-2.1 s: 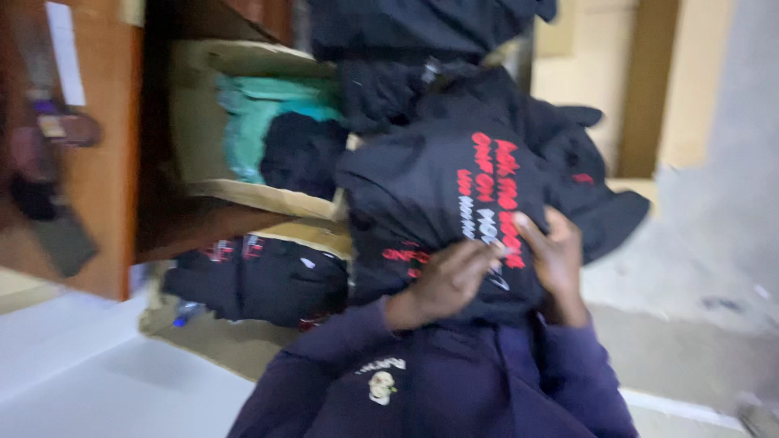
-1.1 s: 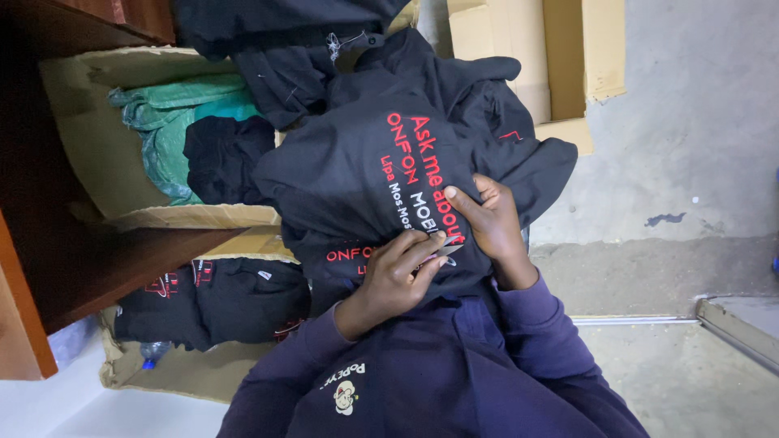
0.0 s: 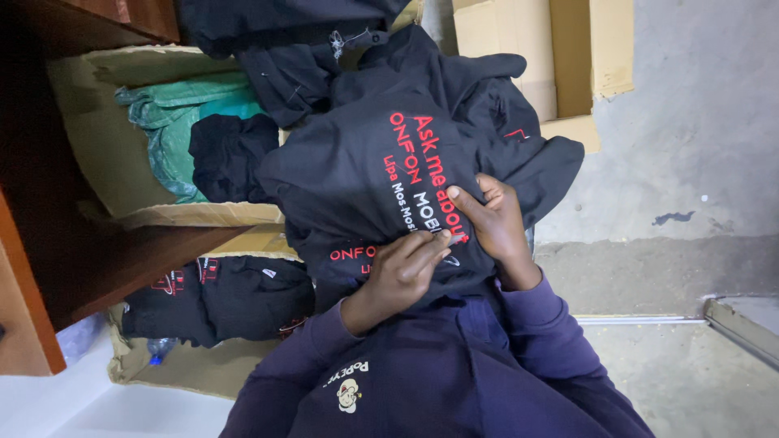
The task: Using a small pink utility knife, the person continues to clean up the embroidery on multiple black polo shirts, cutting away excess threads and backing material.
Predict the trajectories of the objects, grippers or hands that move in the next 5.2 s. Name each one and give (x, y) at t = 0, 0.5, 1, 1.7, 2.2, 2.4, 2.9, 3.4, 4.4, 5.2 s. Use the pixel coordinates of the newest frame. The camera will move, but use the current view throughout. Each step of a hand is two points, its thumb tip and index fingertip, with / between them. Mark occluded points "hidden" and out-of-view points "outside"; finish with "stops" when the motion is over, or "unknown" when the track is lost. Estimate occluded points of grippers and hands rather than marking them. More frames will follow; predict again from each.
small pink thread snips: (439, 247) (426, 237) (426, 236) (428, 230) (416, 223) (417, 224) (418, 223) (420, 217) (418, 210) (421, 208)
left hand: (451, 255)/(456, 247) (437, 247)/(436, 230) (436, 245)/(436, 227) (435, 239)/(439, 227) (430, 234)/(428, 215) (429, 235)/(428, 215) (428, 232)/(428, 215) (426, 230)/(428, 215) (427, 220)/(428, 202) (430, 217)/(431, 203)

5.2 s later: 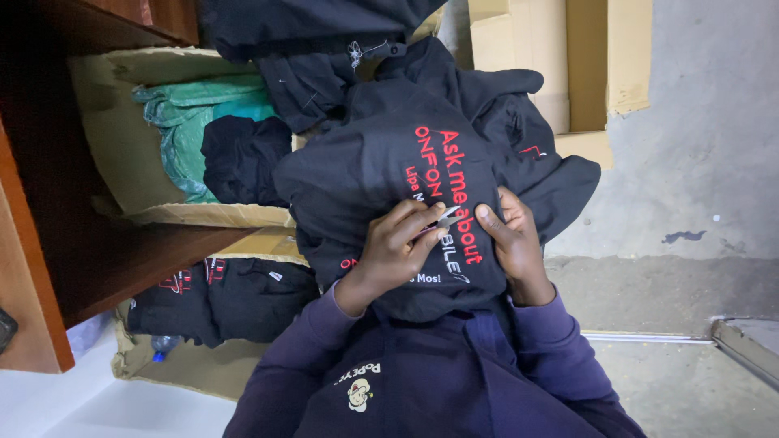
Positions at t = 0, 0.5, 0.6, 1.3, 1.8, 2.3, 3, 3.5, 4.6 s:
right hand: (482, 212)/(479, 210) (480, 214)/(479, 215) (480, 215)/(479, 216) (460, 195)/(458, 184) (469, 199)/(465, 187) (472, 200)/(466, 191) (469, 202)/(465, 194) stops

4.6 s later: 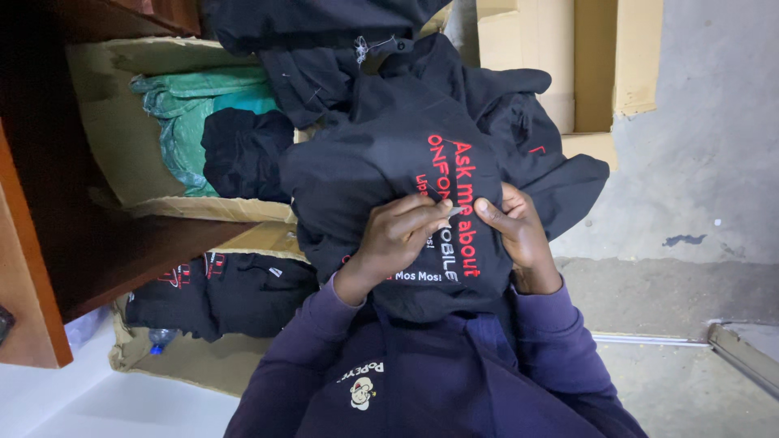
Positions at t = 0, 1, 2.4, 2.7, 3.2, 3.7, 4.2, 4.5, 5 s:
small pink thread snips: (446, 214) (436, 214) (433, 221) (435, 217) (431, 210) (438, 208) (436, 203) (411, 234) (428, 251)
black polo shirt with red and white embroidery: (438, 178) (437, 179) (436, 180) (437, 181) (437, 183) (437, 184) (436, 180) (427, 193) (431, 190)
left hand: (448, 226)/(453, 220) (445, 222)/(447, 210) (442, 231)/(443, 214) (445, 226)/(446, 210) (442, 219)/(443, 205) (440, 218)/(444, 211) (442, 211)/(444, 201) (423, 249)/(420, 225) (438, 261)/(439, 245)
right hand: (474, 207)/(472, 201) (471, 213)/(468, 204) (473, 213)/(469, 204) (472, 215)/(470, 208) (475, 220)/(474, 213) (477, 218)/(477, 214) (471, 219)/(472, 217) (450, 289)/(448, 283) (472, 220)/(480, 231)

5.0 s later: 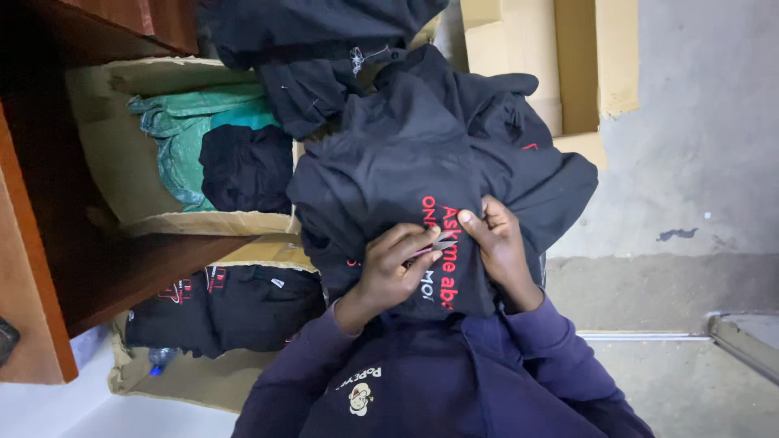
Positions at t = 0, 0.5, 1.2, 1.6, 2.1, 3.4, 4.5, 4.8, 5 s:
right hand: (471, 217)/(479, 227) (469, 214)/(472, 227) (469, 215)/(468, 222) stops

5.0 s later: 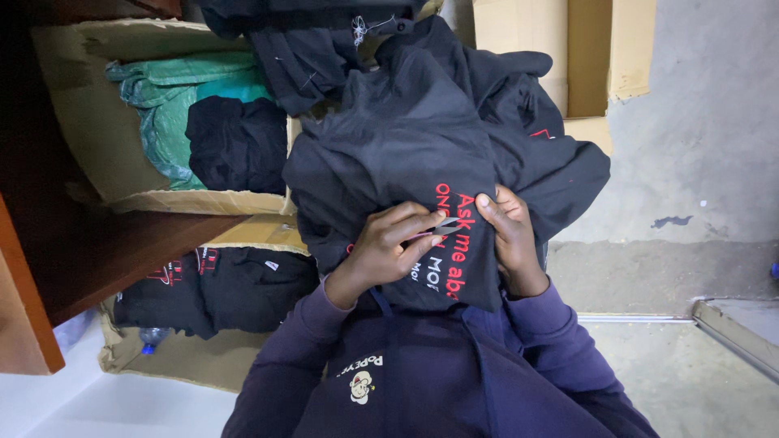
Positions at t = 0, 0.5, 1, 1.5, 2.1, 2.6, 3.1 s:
small pink thread snips: (435, 230) (434, 230) (436, 230) (437, 229) (439, 224) (438, 214) (441, 215)
left hand: (440, 241)/(447, 225) (438, 243)/(447, 227) (440, 242)/(449, 226) (442, 241)/(449, 225) (444, 237)/(449, 225) (447, 228)/(445, 208) (449, 227)/(447, 208)

